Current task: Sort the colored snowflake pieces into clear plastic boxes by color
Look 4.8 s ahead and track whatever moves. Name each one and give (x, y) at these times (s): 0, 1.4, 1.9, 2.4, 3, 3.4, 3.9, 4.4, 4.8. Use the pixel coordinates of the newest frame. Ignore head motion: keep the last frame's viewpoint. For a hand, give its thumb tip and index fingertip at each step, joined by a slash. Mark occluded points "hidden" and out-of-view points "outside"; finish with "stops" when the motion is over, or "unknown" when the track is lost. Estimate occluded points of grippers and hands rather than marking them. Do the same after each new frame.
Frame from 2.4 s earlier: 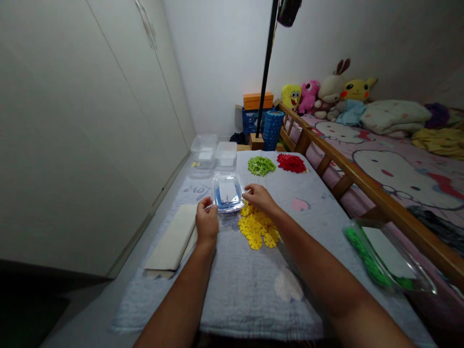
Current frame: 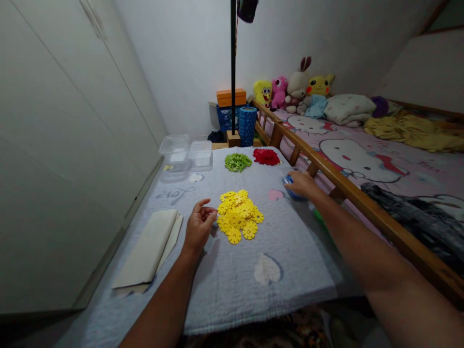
left hand: (217, 211)/(211, 202) (218, 211)/(212, 202) (218, 211)/(212, 202) (220, 217)/(216, 204) (241, 241)/(229, 207) (235, 226)/(229, 208) (216, 194)/(214, 185) (188, 168)/(186, 159) (180, 158)/(178, 149)

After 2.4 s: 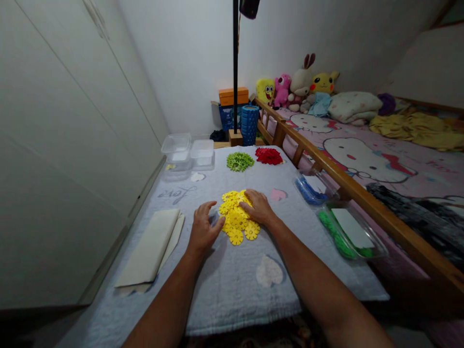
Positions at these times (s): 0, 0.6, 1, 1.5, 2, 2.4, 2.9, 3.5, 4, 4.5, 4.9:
clear clamshell box: (177, 145) (177, 145) (177, 145) (177, 145) (177, 145) (177, 143) (178, 140) (203, 196) (202, 203) stops
pile of yellow snowflake pieces: (239, 217) (239, 217) (238, 213) (236, 217) (236, 216) (236, 216) (236, 216) (236, 216) (237, 215) (240, 221) (249, 223)
left hand: (222, 217)/(218, 204) (243, 242)/(231, 207) (237, 226)/(231, 208) (217, 194)/(216, 184) (190, 167)/(188, 159) (182, 157)/(180, 148) (184, 155)/(184, 155) (206, 216)/(209, 216) (227, 246)/(229, 233) (243, 249)/(231, 220) (259, 241)/(242, 210)
right hand: (241, 203)/(242, 196) (245, 203)/(239, 197) (242, 204)/(239, 195) (241, 204)/(239, 197) (241, 204)/(239, 198) (240, 205)/(239, 198) (240, 205)/(239, 198) (242, 203)/(240, 198) (245, 199)/(241, 194) (220, 206)/(217, 201) (236, 205)/(232, 206)

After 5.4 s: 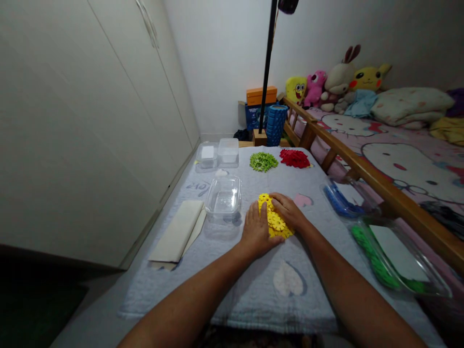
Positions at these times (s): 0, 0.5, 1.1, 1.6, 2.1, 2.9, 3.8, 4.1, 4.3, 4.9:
clear clamshell box: (224, 198) (224, 198) (226, 195) (234, 202) (236, 202) stops
left hand: (282, 241)/(265, 204) (276, 234)/(270, 207) (239, 212)/(238, 210) (248, 220)/(247, 220) (254, 224)/(242, 212) (251, 227)/(237, 211) (248, 224)/(234, 207) (249, 223)/(235, 206) (249, 222)/(235, 205) (245, 221)/(235, 204)
right hand: (273, 200)/(266, 198) (270, 197)/(265, 195) (247, 212)/(241, 203) (253, 200)/(252, 192) (250, 193)/(251, 185) (249, 193)/(251, 183) (251, 203)/(248, 179) (250, 207)/(248, 181) (248, 214)/(249, 182) (249, 220)/(253, 183)

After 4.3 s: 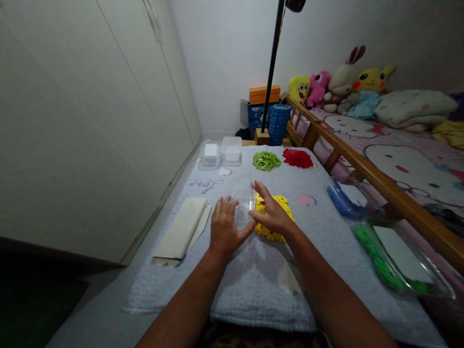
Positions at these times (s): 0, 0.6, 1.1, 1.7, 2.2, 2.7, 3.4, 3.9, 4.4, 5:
pile of yellow snowflake pieces: (273, 218) (273, 218) (273, 218) (273, 218) (275, 217) (273, 219) (283, 225) (284, 221) stops
left hand: (253, 221)/(239, 203) (250, 219)/(239, 203) (205, 198)/(213, 198) (214, 204)/(183, 196) (244, 217)/(240, 210) (250, 220)/(241, 222) (240, 212)/(236, 213) (207, 208)/(211, 204) (212, 213)/(211, 208) (218, 212)/(219, 210)
right hand: (252, 212)/(254, 180) (252, 219)/(258, 182) (256, 217)/(254, 185) (281, 205)/(277, 191) (258, 218)/(256, 203) (259, 215)/(256, 201) (266, 218)/(261, 214) (293, 202)/(286, 197) (288, 201)/(284, 201) (291, 194)/(287, 197)

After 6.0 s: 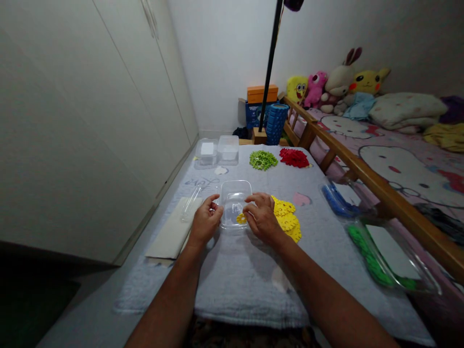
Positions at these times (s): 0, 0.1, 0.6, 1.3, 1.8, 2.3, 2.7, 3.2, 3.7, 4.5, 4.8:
yellow snowflake piece: hidden hidden hidden (266, 201) (245, 214) (242, 216) (242, 216) (242, 216) (242, 216) hidden hidden
yellow snowflake piece: hidden hidden hidden hidden hidden hidden hidden hidden (272, 202) (241, 215) (233, 218)
right hand: (245, 212)/(242, 215) (247, 212)/(243, 214) (283, 209)/(281, 206) (270, 199)/(271, 201) (247, 210)/(245, 212) (273, 198)/(268, 195) (273, 202)/(269, 196) (271, 203)/(266, 193) (272, 201)/(267, 200) (247, 212)/(244, 214) (268, 199)/(262, 196)

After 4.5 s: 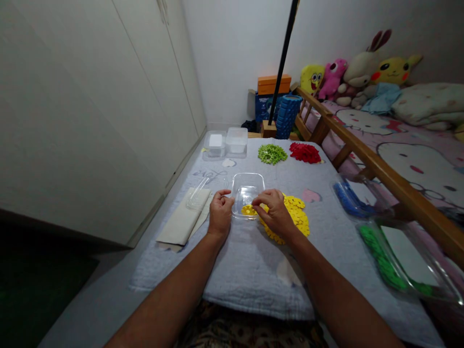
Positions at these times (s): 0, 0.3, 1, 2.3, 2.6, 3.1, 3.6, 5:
yellow snowflake piece: hidden hidden hidden hidden (281, 198) (263, 198) (254, 211) hidden
right hand: (254, 205)/(251, 207) (277, 193)/(270, 190) (283, 198)/(281, 194) (286, 195)/(281, 191) (280, 200)/(277, 194) (271, 196)/(270, 196) (265, 201)/(260, 197) (274, 194)/(273, 195)

